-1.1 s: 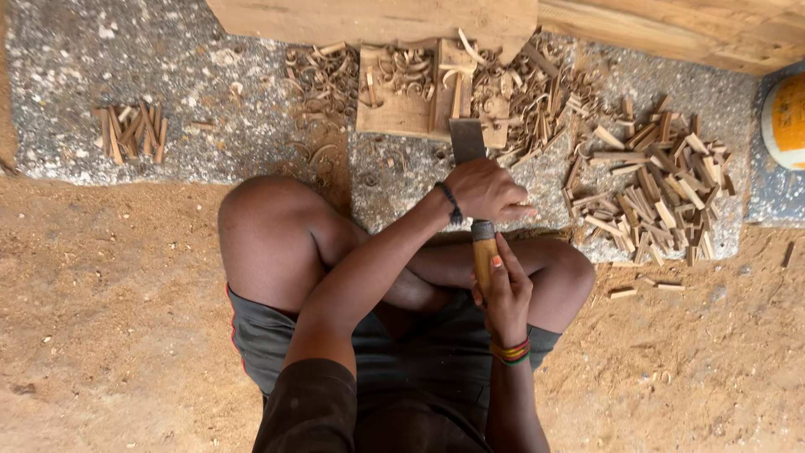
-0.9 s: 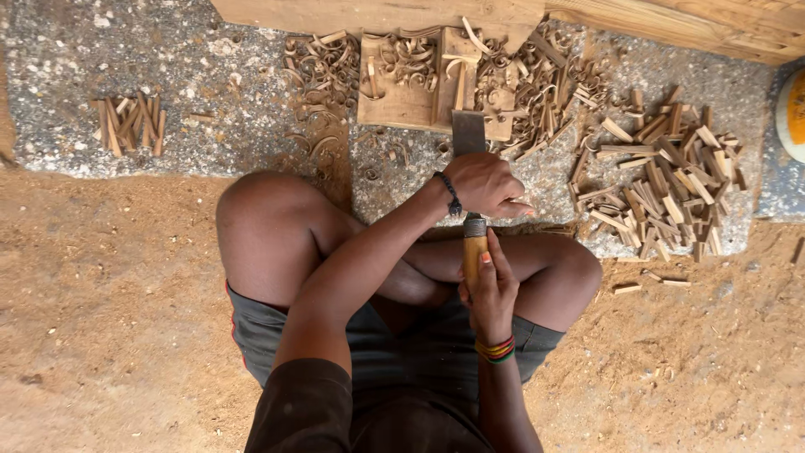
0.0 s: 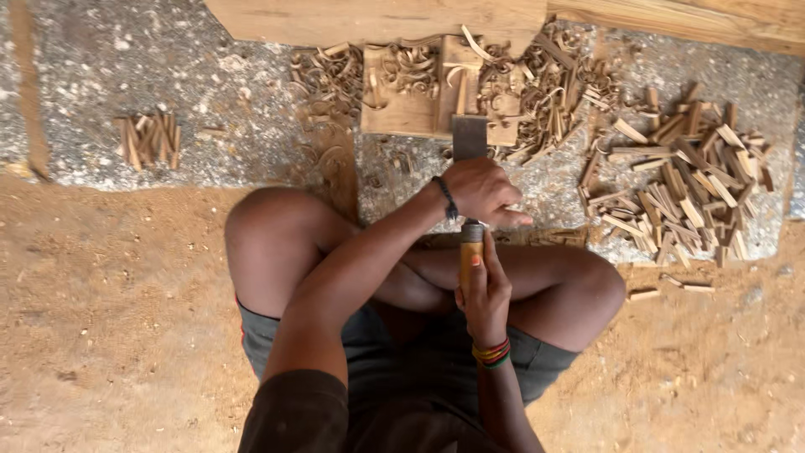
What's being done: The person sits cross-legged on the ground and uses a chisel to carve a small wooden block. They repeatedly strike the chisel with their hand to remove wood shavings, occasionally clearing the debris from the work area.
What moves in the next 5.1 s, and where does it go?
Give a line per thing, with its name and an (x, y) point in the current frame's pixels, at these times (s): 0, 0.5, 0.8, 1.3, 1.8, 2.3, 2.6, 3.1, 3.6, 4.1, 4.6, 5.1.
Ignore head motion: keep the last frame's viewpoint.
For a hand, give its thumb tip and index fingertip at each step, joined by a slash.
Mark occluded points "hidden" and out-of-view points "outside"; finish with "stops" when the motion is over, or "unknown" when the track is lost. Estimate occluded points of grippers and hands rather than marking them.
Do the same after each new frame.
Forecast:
wide chisel with wooden handle: (472, 209) (485, 197) (481, 203) (468, 197) (476, 184) (502, 202) (486, 223) (480, 219) (472, 205) (473, 180) (485, 169) (534, 217)
left hand: (525, 230)/(487, 211) (541, 204)/(505, 192) (534, 206)/(502, 198) (522, 217)/(487, 196) (523, 201)/(502, 178) (558, 208)/(529, 198) (540, 225)/(505, 219) (532, 218)/(497, 213) (523, 209)/(503, 202) (527, 188)/(496, 181) (537, 172)/(518, 160) (469, 142)/(467, 112)
right hand: (480, 260)/(484, 235) (503, 240)/(504, 216) (495, 246)/(496, 222) (471, 241)/(480, 216) (478, 227)/(483, 198) (509, 254)/(513, 226) (498, 275)/(501, 246) (489, 267)/(495, 239) (473, 254)/(484, 227) (476, 225)/(486, 199) (493, 216)/(495, 189) (536, 264)/(539, 236)

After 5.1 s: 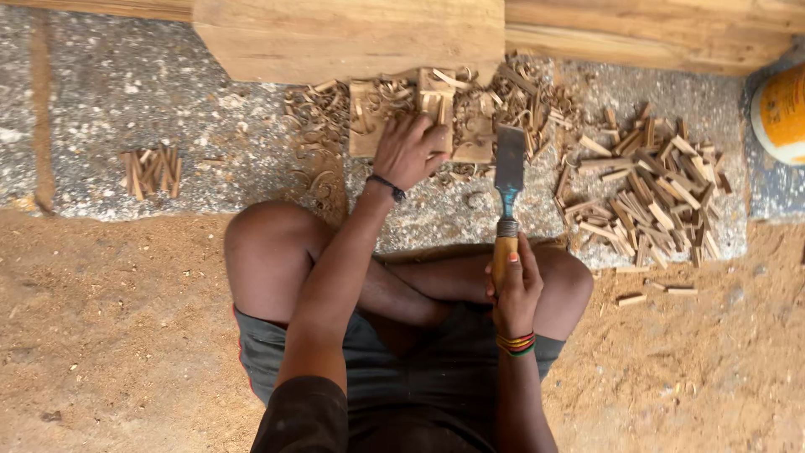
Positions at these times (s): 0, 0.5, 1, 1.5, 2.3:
wide chisel with wooden handle: (508, 211) (502, 215) (482, 222) (477, 217) (471, 209)
left hand: (445, 155)/(441, 128) (449, 155)/(438, 106) (520, 221)/(516, 191) (518, 214)/(489, 210) (508, 193)/(482, 194)
right hand: (515, 252)/(516, 229) (511, 257)/(512, 234) (497, 264)/(497, 242) (495, 261)/(493, 239) (481, 248)/(485, 227)

